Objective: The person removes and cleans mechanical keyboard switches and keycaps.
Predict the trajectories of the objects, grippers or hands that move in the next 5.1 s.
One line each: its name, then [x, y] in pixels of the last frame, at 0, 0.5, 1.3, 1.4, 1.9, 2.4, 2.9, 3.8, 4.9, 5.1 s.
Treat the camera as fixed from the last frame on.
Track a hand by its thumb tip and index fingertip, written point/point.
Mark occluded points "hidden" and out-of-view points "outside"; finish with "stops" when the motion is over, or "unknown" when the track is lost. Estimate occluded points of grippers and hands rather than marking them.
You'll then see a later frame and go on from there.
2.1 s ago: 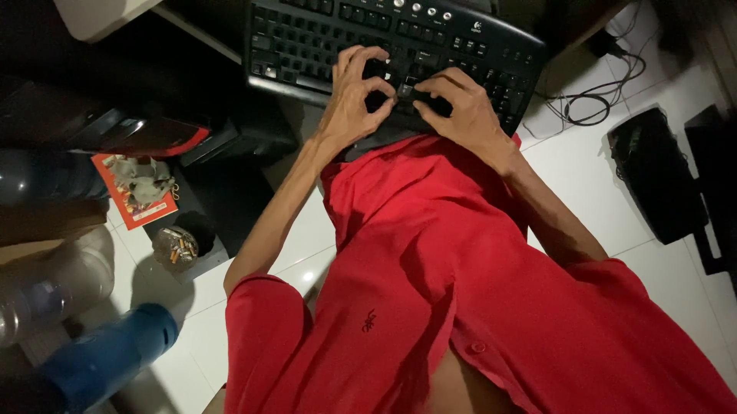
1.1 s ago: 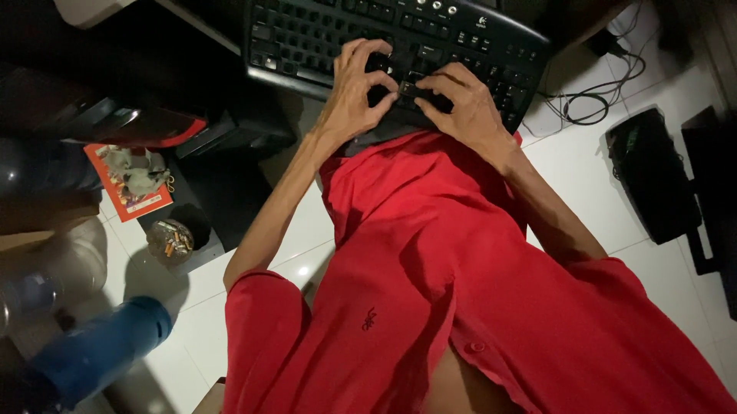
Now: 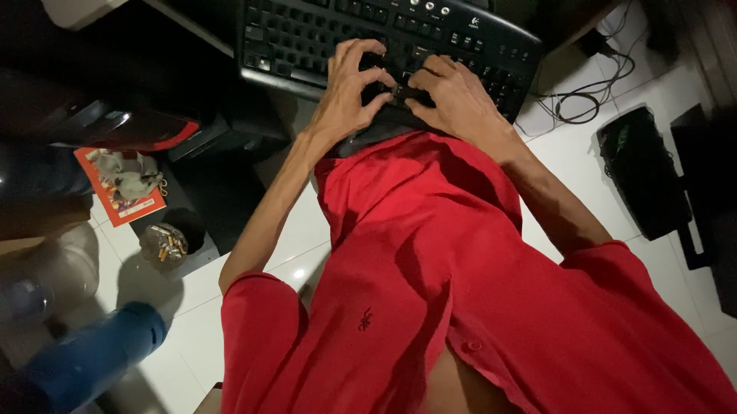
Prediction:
black Logitech keyboard: [388, 53] [393, 60] [390, 72] [389, 69] [392, 70] [397, 74] [394, 86] stops
long black keycap: hidden [423, 86] outside outside outside outside stops
left hand: [387, 96]/[388, 88] [387, 101]/[390, 90] [388, 93]/[388, 88] [388, 86]/[388, 79] [393, 76]/[391, 69] [393, 81]/[393, 68] outside outside [362, 7]/[368, 8] [240, 18]/[229, 5]
right hand: [413, 102]/[415, 84] [417, 98]/[423, 81] outside outside outside outside outside outside outside outside

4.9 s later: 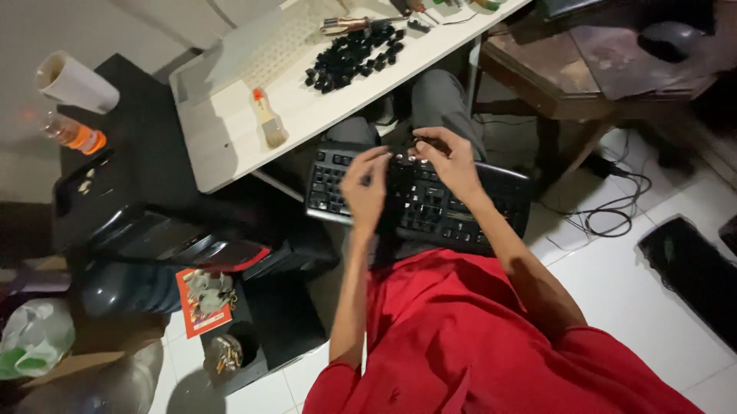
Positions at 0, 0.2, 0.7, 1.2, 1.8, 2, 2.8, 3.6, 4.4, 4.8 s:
black Logitech keyboard: [419, 199] [419, 199] [426, 216] [410, 204] [402, 199] [401, 198] [407, 195] [419, 198] [405, 182] [391, 148]
small black keycap: [412, 143] [416, 143] [413, 161] [385, 162] [358, 152] [350, 150] [358, 146] [357, 146] [351, 138] [342, 90]
left hand: [387, 156]/[390, 156] [317, 174]/[311, 168] [320, 202]/[324, 201] [314, 195]/[325, 192] [314, 196]/[324, 190] [314, 198]/[323, 192] [324, 202]/[326, 195] [347, 191]/[344, 177] [344, 185]/[333, 164] [349, 136]/[338, 111]
right hand: [416, 146]/[416, 133] [417, 148]/[412, 134] [414, 165]/[411, 150] [389, 168]/[387, 154] [364, 155]/[357, 144] [357, 155]/[352, 142] [362, 150]/[354, 136] [358, 151]/[356, 132] [358, 141]/[356, 135] [341, 93]/[346, 87]

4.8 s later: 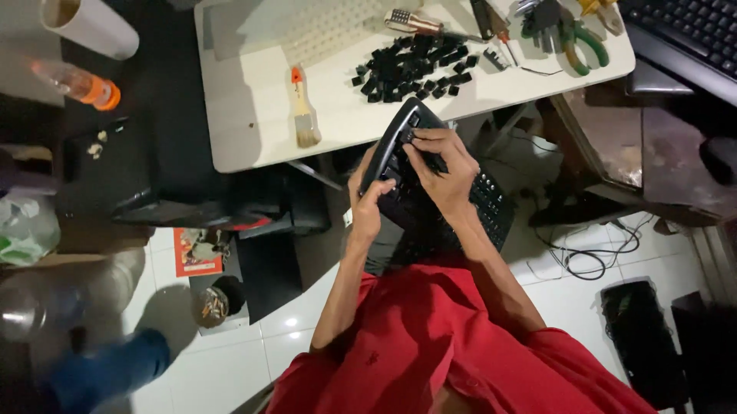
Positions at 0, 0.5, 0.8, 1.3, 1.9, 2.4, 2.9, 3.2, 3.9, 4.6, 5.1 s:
black Logitech keyboard: [433, 186] [446, 156] [435, 149] [461, 137] [496, 134] [496, 133] [491, 138] [489, 145] [451, 131] [429, 133] [425, 134]
small black keycap: [408, 137] [445, 109] [438, 111] [477, 108] [513, 102] [505, 99] [500, 113] [500, 119] [473, 103] [447, 87] [430, 98]
left hand: [397, 184]/[393, 149] [436, 164]/[422, 82] [435, 175]/[400, 84] [493, 218]/[456, 107] [531, 208]/[493, 107] [521, 203]/[488, 111] [522, 208]/[484, 115] [522, 215]/[488, 122] [470, 194]/[436, 108] [431, 186]/[408, 107] [416, 182]/[398, 103]
right hand: [406, 139]/[414, 136] [442, 118]/[456, 90] [433, 115]/[442, 100] [476, 111]/[486, 98] [521, 107]/[521, 82] [502, 133]/[518, 90] [506, 144]/[514, 103] [503, 150]/[509, 110] [478, 99]/[459, 87] [449, 104]/[451, 60] [433, 107]/[433, 79]

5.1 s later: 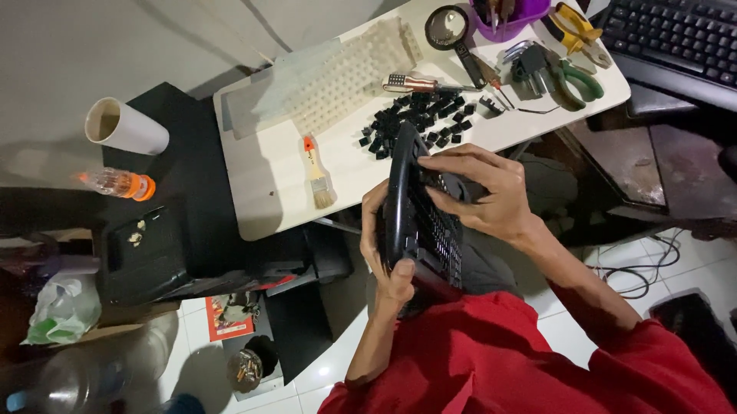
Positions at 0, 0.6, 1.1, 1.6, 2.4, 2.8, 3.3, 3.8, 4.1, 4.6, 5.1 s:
black Logitech keyboard: [421, 214] [420, 216] [419, 215] [426, 211] [437, 209] [433, 208] [419, 210] [431, 221] stops
left hand: [418, 266]/[394, 183] [423, 265]/[401, 185] [442, 267]/[412, 186] [454, 271]/[420, 186] [480, 269]/[433, 189] [464, 267]/[423, 185] [409, 262]/[397, 182] [390, 252]/[401, 191] [382, 254]/[390, 196] [357, 245]/[373, 185] [364, 241]/[372, 187]
right hand: [427, 181]/[424, 160] [436, 185]/[430, 162] [442, 167]/[441, 152] [460, 200]/[450, 174] [468, 202]/[455, 179] [456, 186]/[445, 166] [435, 182]/[433, 158] [432, 186]/[437, 164] [429, 186]/[435, 172] [424, 190]/[433, 177] [421, 187]/[422, 170]

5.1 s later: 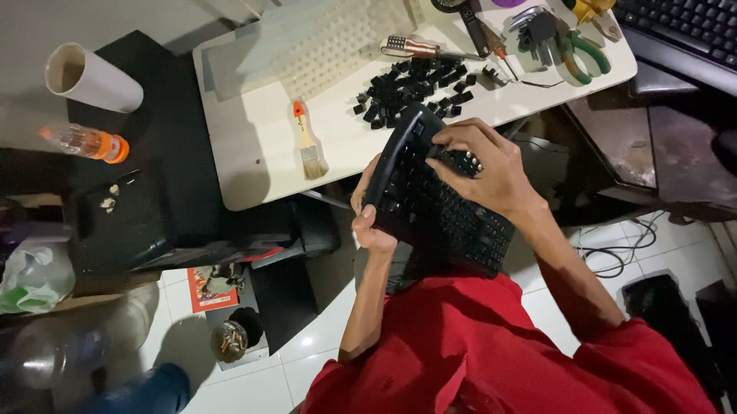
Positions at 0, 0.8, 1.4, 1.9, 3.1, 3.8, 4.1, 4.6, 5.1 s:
black Logitech keyboard: [438, 195] [431, 195] [418, 194] [415, 196] [419, 215] stops
small black keycap: [432, 151] [409, 151] [401, 151] [396, 152] [361, 198] stops
left hand: [369, 210]/[379, 152] [373, 201]/[380, 149] [358, 208]/[367, 159] [361, 211]/[363, 161] [356, 207]/[351, 194] stops
right hand: [433, 154]/[436, 135] [421, 158]/[412, 146] [404, 159]/[405, 141] [397, 155]/[398, 139] [367, 202]/[365, 192] [366, 203]/[366, 194] [367, 203]/[365, 195] [367, 203]/[367, 198] [366, 208]/[365, 205]

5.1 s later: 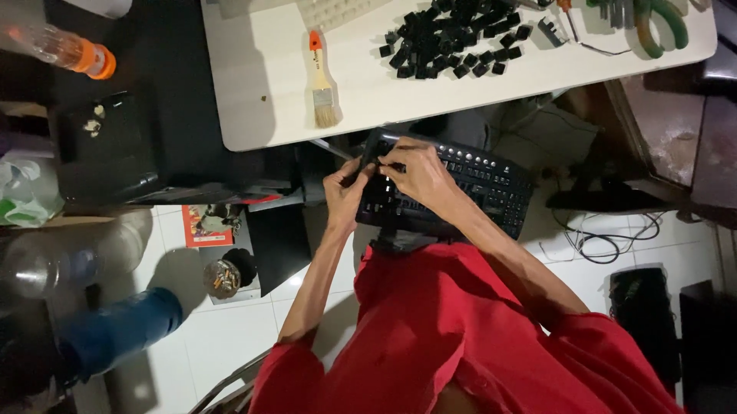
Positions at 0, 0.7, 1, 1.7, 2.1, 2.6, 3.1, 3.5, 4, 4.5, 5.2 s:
small black keycap: [379, 164] [405, 171] [409, 179] [382, 171] [364, 164] [362, 166] [362, 164] [361, 166] [361, 164] [361, 164] [390, 151]
left hand: [375, 165]/[371, 156] [361, 163]/[361, 159] [351, 163]/[354, 158] [354, 164]/[356, 160] [356, 166]/[359, 167] [357, 162]/[362, 172] [359, 163]/[360, 170] [358, 161]/[362, 167] [360, 160]/[366, 167] [358, 161]/[365, 165] [362, 159]/[363, 159]
right hand: [382, 170]/[382, 166] [408, 176]/[407, 158] [412, 183]/[410, 169] [384, 178]/[382, 164] [367, 172]/[366, 157] [365, 171]/[362, 160] [365, 169]/[360, 160] [366, 170]/[363, 162] [366, 168]/[364, 160] [365, 168]/[363, 159] [389, 159]/[391, 146]

